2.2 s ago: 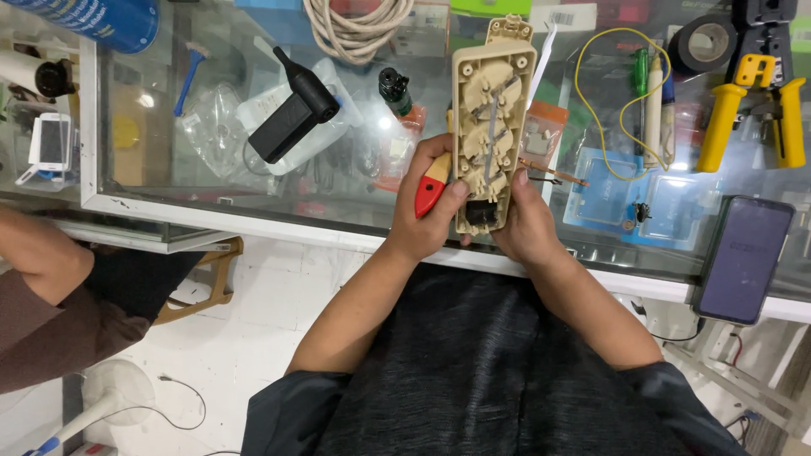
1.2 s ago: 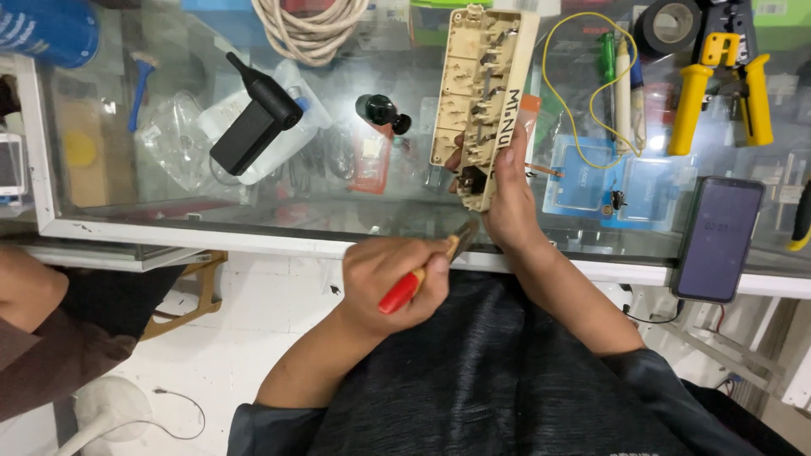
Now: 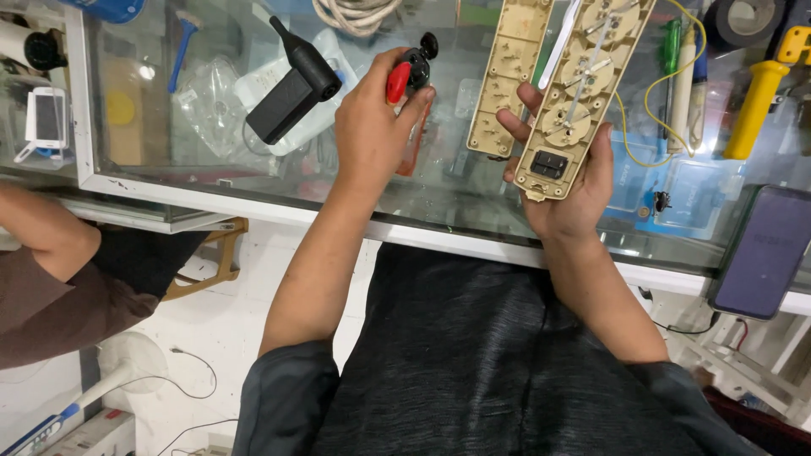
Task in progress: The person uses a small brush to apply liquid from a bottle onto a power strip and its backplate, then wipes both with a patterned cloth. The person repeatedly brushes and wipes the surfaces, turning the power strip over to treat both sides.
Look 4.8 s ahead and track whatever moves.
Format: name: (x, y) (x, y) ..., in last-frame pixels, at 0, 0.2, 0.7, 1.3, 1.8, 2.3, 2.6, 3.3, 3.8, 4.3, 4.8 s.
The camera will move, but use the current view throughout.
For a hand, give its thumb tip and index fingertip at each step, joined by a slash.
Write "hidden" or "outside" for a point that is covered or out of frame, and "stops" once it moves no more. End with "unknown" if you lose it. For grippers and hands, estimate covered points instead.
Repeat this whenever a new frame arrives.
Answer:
cream power strip with red switch: (584, 86) (580, 91) (568, 100) (576, 103) (567, 104) (552, 102) (543, 106) (533, 115) (509, 123) (512, 110) (506, 114)
wooden brush with red-tipped handle: (399, 82) (395, 81) (366, 213) (373, 215) (417, 209) (484, 213) (489, 202) (486, 210) (486, 191) (497, 184) (473, 209)
left hand: (430, 87)/(407, 57) (437, 94)/(403, 37) (365, 199)/(382, 202) (382, 206)/(392, 199) (436, 205)/(442, 191) (501, 202)/(509, 186) (511, 183)/(515, 167) (507, 189)/(518, 196) (501, 173)/(521, 155) (512, 189)/(525, 159) (471, 219)/(495, 201)
right hand: (607, 127)/(552, 84) (605, 128)/(547, 86) (603, 130)/(541, 88) (607, 133)/(544, 92) (606, 134)/(534, 115) (570, 143)/(514, 124) (561, 147)/(520, 125) (565, 146)/(510, 132) (557, 156)/(507, 129) (557, 158)/(516, 108) (599, 180)/(519, 94)

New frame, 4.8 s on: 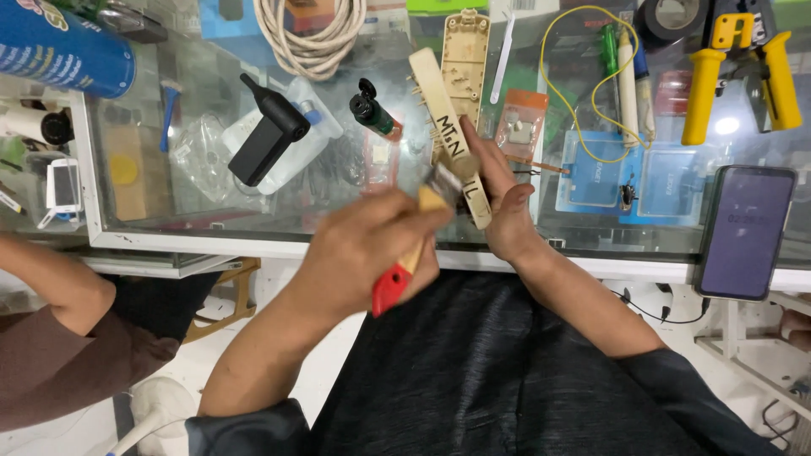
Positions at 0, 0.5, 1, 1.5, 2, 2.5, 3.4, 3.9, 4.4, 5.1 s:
cream power strip with red switch: (450, 137) (446, 140) (434, 130) (441, 131) (481, 129) (399, 202) (382, 189) stops
wooden brush with red-tipped handle: (424, 228) (402, 199) (398, 212) (414, 223) (233, 251) (296, 218) (348, 202) (386, 210) (309, 218) (314, 215)
small green bottle with black flip cap: (373, 113) (373, 113) (373, 113) (373, 113) (373, 113) (373, 113) (373, 113) (373, 113) (373, 113) (472, 214)
left hand: (425, 237)/(442, 219) (407, 211)/(432, 194) (417, 209)/(431, 191) (432, 226)/(436, 206) (206, 281)/(197, 240) (294, 221)/(302, 203) (356, 205)/(369, 196) (397, 209)/(400, 205) (290, 221)/(309, 212) (290, 214)/(314, 208)
right hand: (541, 187)/(462, 117) (532, 194)/(459, 123) (440, 190)/(479, 115) (454, 182)/(480, 127) (484, 193)/(518, 126) (429, 224)/(408, 173) (414, 220)/(428, 166) (420, 220)/(429, 174) (373, 146)/(385, 103) (463, 221)/(463, 193)

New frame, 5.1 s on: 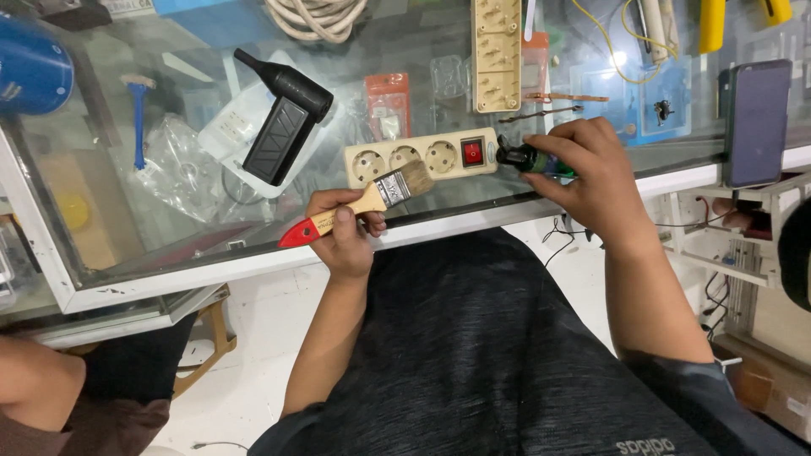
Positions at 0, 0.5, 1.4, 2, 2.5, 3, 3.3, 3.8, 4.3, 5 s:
wooden brush with red-tipped handle: (362, 203) (358, 204) (351, 201) (343, 204) (319, 204) (318, 203) (319, 200) (335, 199) (375, 175) (404, 177)
small green bottle with black flip cap: (539, 160) (540, 143) (522, 139) (496, 131) (450, 139) (514, 140) (570, 129) stops
left hand: (340, 207)/(356, 196) (339, 206)/(354, 195) (332, 203)/(346, 193) (321, 210)/(336, 199) (292, 217)/(309, 205) (293, 217)/(305, 205) (291, 212)/(306, 199) (324, 193)/(335, 185) (377, 159)/(382, 170) (417, 168)/(417, 172)
right hand: (526, 170)/(529, 138) (530, 154)/(532, 120) (518, 151)/(514, 119) (498, 145)/(495, 107) (460, 148)/(442, 117) (504, 155)/(504, 118) (566, 141)/(586, 111) (521, 210)/(540, 175) (472, 181)/(484, 129) (468, 185)/(478, 139)

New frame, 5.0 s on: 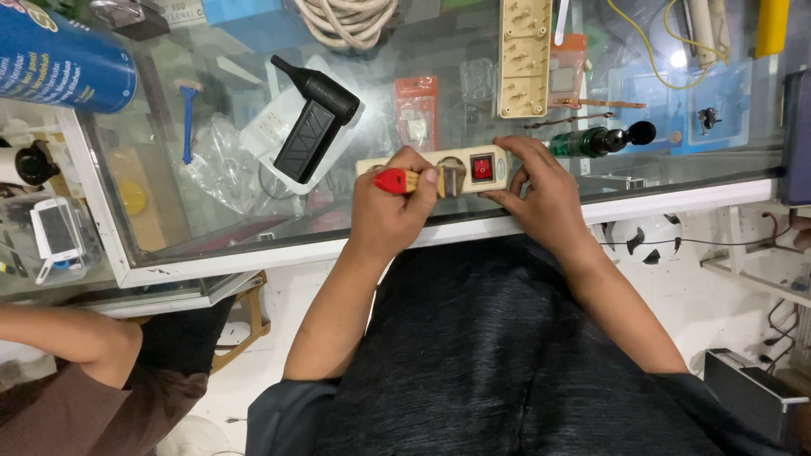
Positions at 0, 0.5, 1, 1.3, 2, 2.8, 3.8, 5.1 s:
cream power strip with red switch: (437, 171) (426, 170) (422, 175) (419, 174) (421, 174) (419, 180) (470, 164) (421, 181)
wooden brush with red-tipped handle: (421, 180) (452, 192) (461, 180) (462, 178) (456, 178) (450, 184) (475, 196) (479, 182)
left hand: (433, 172)/(435, 175) (469, 187)/(456, 194) (476, 175)/(467, 183) (480, 169)/(475, 173) (463, 169)/(448, 181) (472, 179)/(459, 183) (477, 204)/(458, 211) (478, 199)/(478, 174)
right hand: (489, 189)/(501, 143) (483, 190)/(497, 144) (491, 194)/(491, 151) (488, 195)/(493, 149) (484, 199)/(487, 154) (480, 202)/(484, 159) (479, 197)/(486, 156) (474, 197)/(482, 157)

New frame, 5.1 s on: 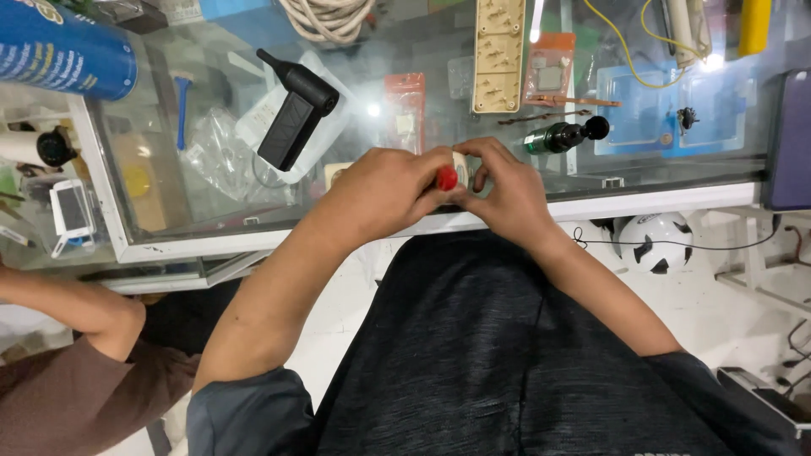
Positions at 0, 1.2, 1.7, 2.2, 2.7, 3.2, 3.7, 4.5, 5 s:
wooden brush with red-tipped handle: (447, 176) (420, 202) (446, 218) (439, 195) (407, 218) (398, 230) (387, 226) (400, 180) (390, 181)
left hand: (446, 193)/(447, 169) (432, 209)/(438, 187) (457, 219)/(468, 200) (452, 190)/(460, 177) (416, 216)/(426, 202) (408, 237)/(415, 216) (395, 217)/(407, 203) (394, 157)/(408, 183) (407, 177)/(410, 179)

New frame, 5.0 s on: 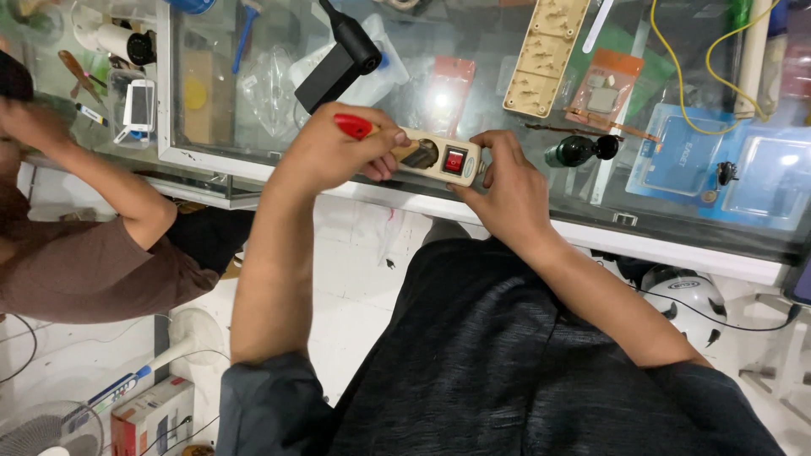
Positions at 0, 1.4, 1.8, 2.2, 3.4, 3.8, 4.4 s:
wooden brush with red-tipped handle: (387, 139) (414, 112) (395, 175) (431, 141) (313, 182) (334, 167) (365, 165)
left hand: (403, 139)/(407, 143) (432, 83)/(415, 142) (406, 168)/(411, 160) (451, 149)/(437, 157) (299, 196)/(302, 185) (331, 177)/(332, 161) (373, 172)/(372, 156)
right hand: (455, 188)/(476, 145) (456, 184)/(479, 150) (456, 187)/(481, 143) (457, 190)/(482, 143) (456, 190)/(480, 133) (431, 174)/(433, 113) (431, 168)/(430, 114)

